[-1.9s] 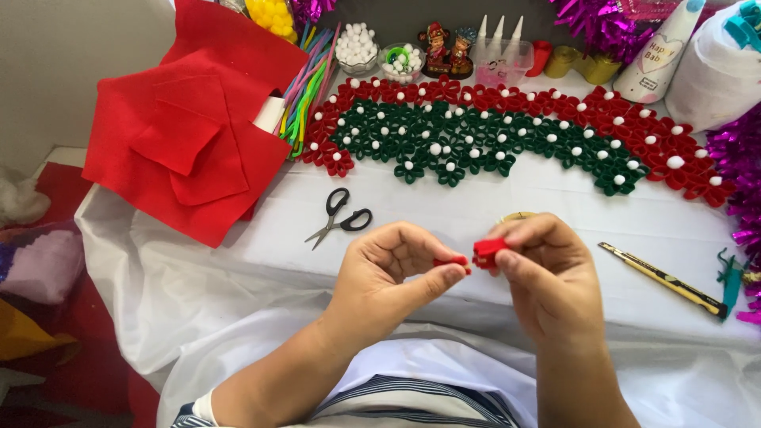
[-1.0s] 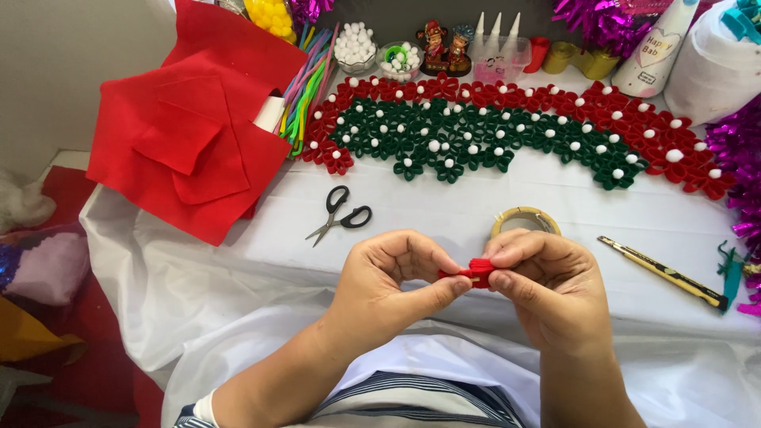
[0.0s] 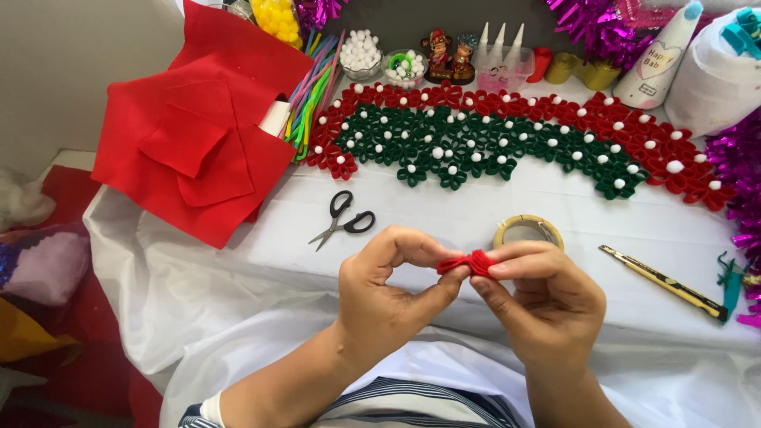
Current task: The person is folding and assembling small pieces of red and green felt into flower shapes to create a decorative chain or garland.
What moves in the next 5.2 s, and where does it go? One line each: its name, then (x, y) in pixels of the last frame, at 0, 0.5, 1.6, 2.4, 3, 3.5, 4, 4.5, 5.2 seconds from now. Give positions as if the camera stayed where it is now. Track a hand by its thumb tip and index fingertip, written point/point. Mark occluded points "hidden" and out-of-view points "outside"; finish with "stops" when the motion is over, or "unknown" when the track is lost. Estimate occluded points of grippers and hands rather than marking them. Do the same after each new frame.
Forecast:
red felt flower: (473, 263) (478, 269) (477, 294) (482, 297) (473, 283) (445, 242) (431, 253) stops
left hand: (462, 276)/(442, 252) (457, 290)/(460, 263) (462, 308)/(470, 279) (465, 305)/(477, 284) (461, 294)/(471, 270) (435, 247)/(445, 225) (415, 261)/(425, 233) (419, 269)/(426, 245) (424, 272)/(424, 253)
right hand: (479, 289)/(499, 273) (470, 296)/(502, 279) (482, 312)/(492, 286) (467, 314)/(482, 312) (482, 309)/(487, 260) (445, 262)/(447, 229) (447, 268)/(444, 248) (451, 269)/(450, 257) (500, 233)/(480, 217)

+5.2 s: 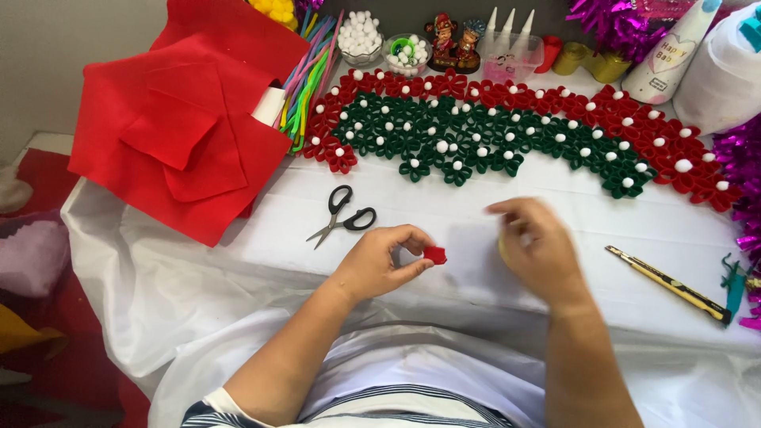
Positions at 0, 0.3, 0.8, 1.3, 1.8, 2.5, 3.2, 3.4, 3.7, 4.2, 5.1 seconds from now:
red felt flower: (435, 254) (439, 249) (444, 261) (462, 278) (477, 304) (469, 295) (465, 295) (471, 293) (467, 296) (482, 290) (467, 297)
left hand: (431, 268)/(431, 249) (433, 257)/(438, 238) (433, 267)/(447, 245) (441, 284)/(454, 262) (457, 323)/(462, 278) (452, 309)/(460, 290) (463, 321)/(464, 285) (456, 308)/(463, 287) (451, 309)/(454, 293) (463, 307)/(475, 286) (466, 318)/(471, 282)
right hand: (509, 229)/(490, 212) (527, 222)/(509, 217) (518, 225)/(517, 220) (466, 304)/(504, 230) (474, 315)/(536, 279) (488, 306)/(521, 232) (484, 304)/(523, 245) stops

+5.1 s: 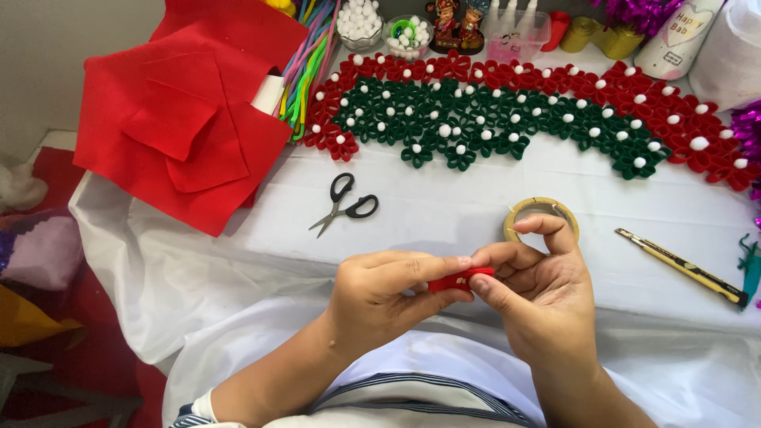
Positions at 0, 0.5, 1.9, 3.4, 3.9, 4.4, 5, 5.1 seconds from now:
red felt flower: (463, 279) (458, 270) (470, 262) (458, 274) (457, 266) (460, 268) (471, 269) (466, 257)
left hand: (461, 301)/(463, 264) (459, 290)/(455, 259) (466, 283)/(461, 261) (455, 284)/(458, 254) (457, 288)/(414, 197) (451, 282)/(444, 236) (451, 295)/(440, 244) (447, 275)/(437, 242)
right hand: (482, 285)/(520, 229) (504, 280)/(523, 234) (464, 286)/(475, 279) (476, 292)/(484, 272) (481, 291)/(498, 273) (476, 297)/(502, 281) (485, 298)/(513, 287) (475, 293)/(499, 279)

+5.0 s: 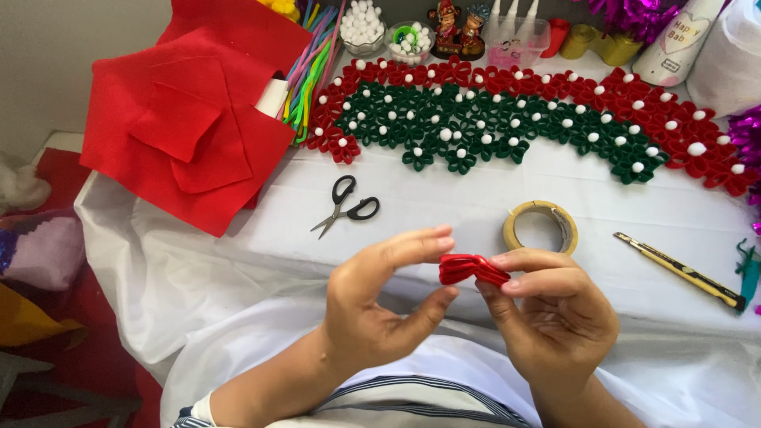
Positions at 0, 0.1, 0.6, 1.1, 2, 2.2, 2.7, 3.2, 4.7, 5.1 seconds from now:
red felt flower: (472, 269) (466, 256) (449, 250) (449, 250) (447, 249) (446, 247) (447, 247) (445, 253) (449, 241) (452, 239)
left hand: (452, 295)/(441, 243) (448, 274)/(438, 241) (421, 249)/(426, 239) (426, 242)/(437, 240) (427, 250)/(434, 238) (428, 249)/(433, 239) (432, 249)/(434, 239) (428, 256)/(438, 242) (451, 265)/(440, 230) (443, 254)/(434, 237)
right hand: (486, 297)/(513, 286) (476, 293)/(500, 278) (477, 256)/(469, 243) (471, 255)/(460, 247) (473, 261)/(461, 244) (467, 263)/(459, 246) (464, 263)/(459, 245) (467, 261)/(455, 248) (463, 254)/(459, 238) (462, 257)/(458, 239)

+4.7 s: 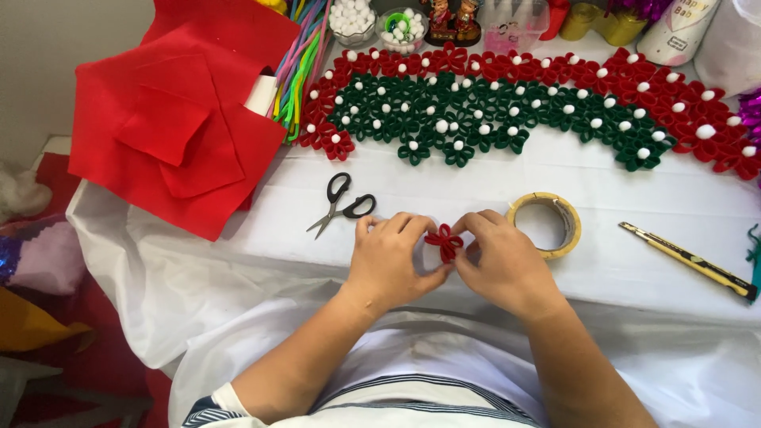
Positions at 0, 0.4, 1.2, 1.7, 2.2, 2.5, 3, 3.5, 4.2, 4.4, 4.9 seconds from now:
left hand: (447, 268)/(435, 232) (439, 256)/(429, 239) (423, 254)/(432, 239) (426, 255)/(428, 244) (425, 251)/(427, 250) (421, 249)/(426, 242) (409, 241)/(429, 232) (417, 243)/(440, 236) (431, 243)/(439, 239) (427, 243)/(438, 240) (423, 247)/(440, 237)
right hand: (459, 256)/(456, 239) (458, 259)/(454, 241) (458, 257)/(451, 237) (461, 265)/(446, 253) (454, 256)/(440, 248) (444, 258)/(449, 258) (453, 267)/(450, 254) (461, 265)/(466, 251) (461, 265)/(465, 249) (463, 265)/(464, 251) (465, 252)/(468, 248)

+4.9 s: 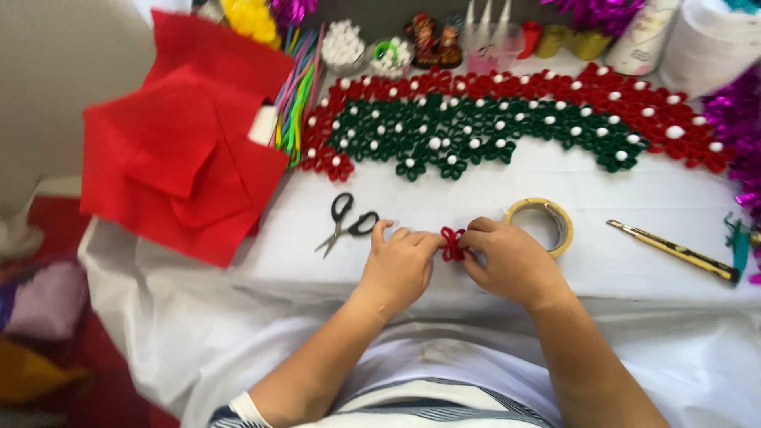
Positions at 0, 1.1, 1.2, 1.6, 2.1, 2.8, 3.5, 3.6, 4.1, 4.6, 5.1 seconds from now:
red felt flower: (453, 244) (449, 249) (448, 249) (449, 245) (445, 245) (448, 259) (448, 251) stops
left hand: (426, 253)/(441, 243) (427, 247)/(441, 234) (427, 246)/(440, 238) (423, 255)/(441, 233) (434, 251)/(437, 231) (441, 246)/(437, 249) (437, 243)/(442, 242) (429, 248)/(435, 238) (439, 257)/(437, 255) (439, 256)/(438, 253) (431, 280)/(424, 228)
right hand: (467, 255)/(468, 252) (470, 254)/(457, 237) (468, 249)/(456, 236) (467, 252)/(456, 236) (461, 256)/(456, 245) (454, 263)/(456, 258) (451, 251)/(456, 253) (459, 259)/(460, 257) (452, 270)/(460, 264) (455, 266)/(459, 260) (461, 288)/(462, 254)

